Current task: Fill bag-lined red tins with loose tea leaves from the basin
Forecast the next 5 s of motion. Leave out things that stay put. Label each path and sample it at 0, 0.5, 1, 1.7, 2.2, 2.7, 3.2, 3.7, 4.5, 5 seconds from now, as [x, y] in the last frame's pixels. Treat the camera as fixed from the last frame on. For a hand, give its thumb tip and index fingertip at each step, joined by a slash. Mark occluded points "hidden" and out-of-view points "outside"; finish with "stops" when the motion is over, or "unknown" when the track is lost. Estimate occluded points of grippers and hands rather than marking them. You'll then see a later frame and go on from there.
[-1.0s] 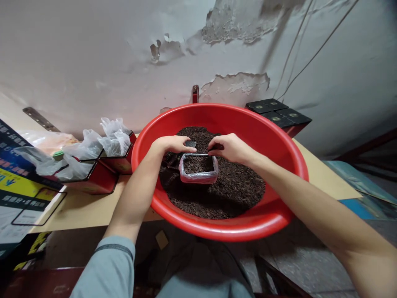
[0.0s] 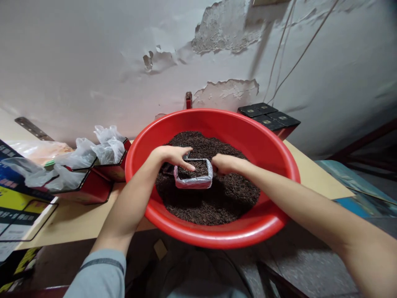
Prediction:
clear plastic liner bag: [194, 173] [194, 172] [194, 172] [194, 173] [194, 167] [194, 163] [192, 162] [193, 161] [191, 165] [190, 165]
left hand: [194, 172]/[193, 149] [190, 162]/[187, 144] [200, 168]/[197, 149] [193, 166]/[190, 165] [183, 166]/[181, 161] unknown
right hand: [219, 176]/[217, 174] [205, 150]/[202, 148] [227, 186]/[223, 186] [196, 163]/[200, 164] [197, 165]/[200, 158] [202, 158]/[203, 147] [209, 158]/[212, 151] [229, 151]/[223, 136] [194, 175]/[190, 154] [191, 167]/[190, 171]

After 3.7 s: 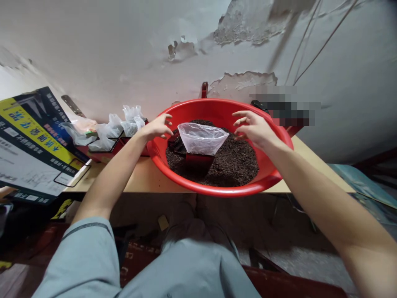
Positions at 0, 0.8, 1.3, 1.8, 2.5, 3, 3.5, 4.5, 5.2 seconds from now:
red tea tin: [198, 162] [199, 159] [200, 157] [204, 161] [202, 163] [202, 162] [204, 164] [206, 162] [206, 161]
clear plastic liner bag: [202, 138] [200, 141] [199, 142] [199, 152] [200, 148] [197, 150] [200, 152] [205, 152] [205, 151]
left hand: [175, 136]/[175, 118] [197, 141]/[199, 135] [196, 160]/[198, 136] [196, 145]/[211, 145] [196, 159]/[199, 157] [202, 142]/[207, 148] unknown
right hand: [234, 131]/[231, 118] [202, 148]/[200, 133] [200, 144]/[199, 146] [202, 152]/[204, 154] [202, 150]/[206, 153] [204, 155]/[205, 156] [207, 159]/[205, 160] [209, 159]/[207, 160] [217, 157]/[206, 158]

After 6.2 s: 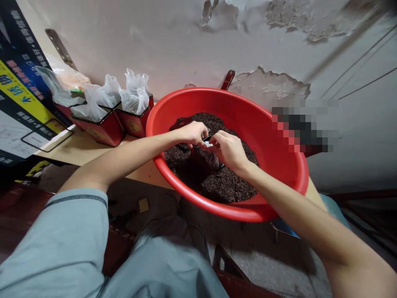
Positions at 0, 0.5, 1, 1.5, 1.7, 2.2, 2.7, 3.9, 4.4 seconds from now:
red tea tin: [203, 156] [201, 159] [209, 155] [214, 156] [213, 158] [218, 159] [219, 161] [215, 157] [215, 148]
clear plastic liner bag: [207, 144] [202, 147] [211, 145] [217, 147] [232, 154] hidden hidden hidden hidden
black tin lid: hidden [201, 135] [195, 133] [217, 120] [222, 145] [224, 151] [224, 154] [219, 150] [224, 129]
left hand: [205, 150]/[206, 141] [202, 134]/[200, 130] [187, 129]/[182, 121] [208, 133]/[210, 117] [206, 157]/[226, 138] [210, 162]/[230, 142] [213, 169]/[231, 146] [208, 161]/[225, 137] [211, 140]/[219, 125]
right hand: [208, 143]/[209, 147] [199, 162]/[202, 147] [213, 161]/[207, 149] [217, 160]/[211, 152] [217, 162]/[212, 158] [230, 173]/[228, 151] [232, 149]/[222, 157] [213, 161]/[220, 138] [220, 139]/[218, 126]

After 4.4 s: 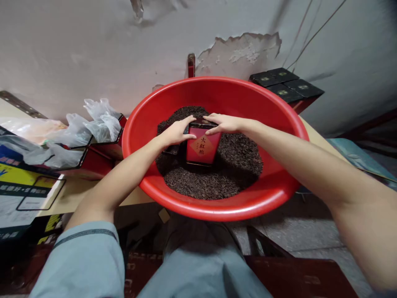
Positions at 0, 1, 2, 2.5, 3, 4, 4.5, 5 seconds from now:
red tea tin: [202, 144] [235, 120] [316, 122] [328, 119] [320, 121] stops
black tin lid: [203, 123] [237, 112] [330, 103] [342, 95] [335, 107] stops
red tea tin: [110, 147] [110, 147] [110, 147] [110, 147] [110, 147] [110, 147] [103, 146] [116, 153]
left hand: [195, 138]/[197, 119] [231, 125]/[241, 103] [314, 126]/[331, 105] [352, 104]/[358, 98] [200, 76]/[203, 66] [178, 104]/[185, 106] [120, 111]/[120, 105] [104, 150]/[108, 145]
right hand: [203, 133]/[198, 119] [236, 132]/[244, 92] [326, 109]/[342, 99] [324, 95]/[326, 81] unknown

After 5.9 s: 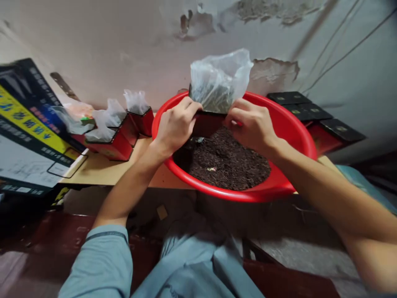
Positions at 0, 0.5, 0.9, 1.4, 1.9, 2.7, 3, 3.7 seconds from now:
red tea tin: [210, 121] [222, 158] [220, 159] [220, 160] [217, 158] stops
clear plastic liner bag: [218, 81] [228, 132] [228, 140] [225, 136] [224, 140] [219, 142] [215, 143] [217, 148]
left hand: [194, 115]/[201, 110] [210, 141]/[212, 143] [206, 135]/[210, 136] [213, 130]/[209, 132] [204, 146]/[215, 135] [208, 136]/[204, 137] [200, 146]/[205, 139] [191, 151]/[197, 142]
right hand: [230, 120]/[225, 125] [239, 146]/[233, 148] [250, 137]/[235, 135] [233, 134]/[238, 134] [237, 151]/[230, 134] [228, 158]/[231, 139] [228, 159]/[229, 138] [242, 147]/[240, 146]

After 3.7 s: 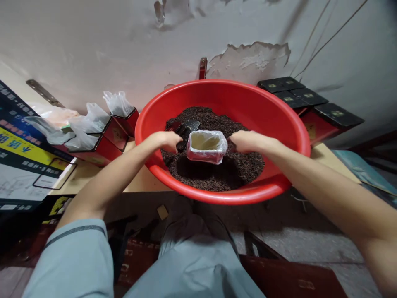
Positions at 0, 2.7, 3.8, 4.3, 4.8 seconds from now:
left hand: [178, 152]/[185, 142] [198, 139]/[200, 137] [198, 143]/[202, 142] stops
right hand: [231, 143]/[230, 141] [210, 126]/[207, 128] unknown

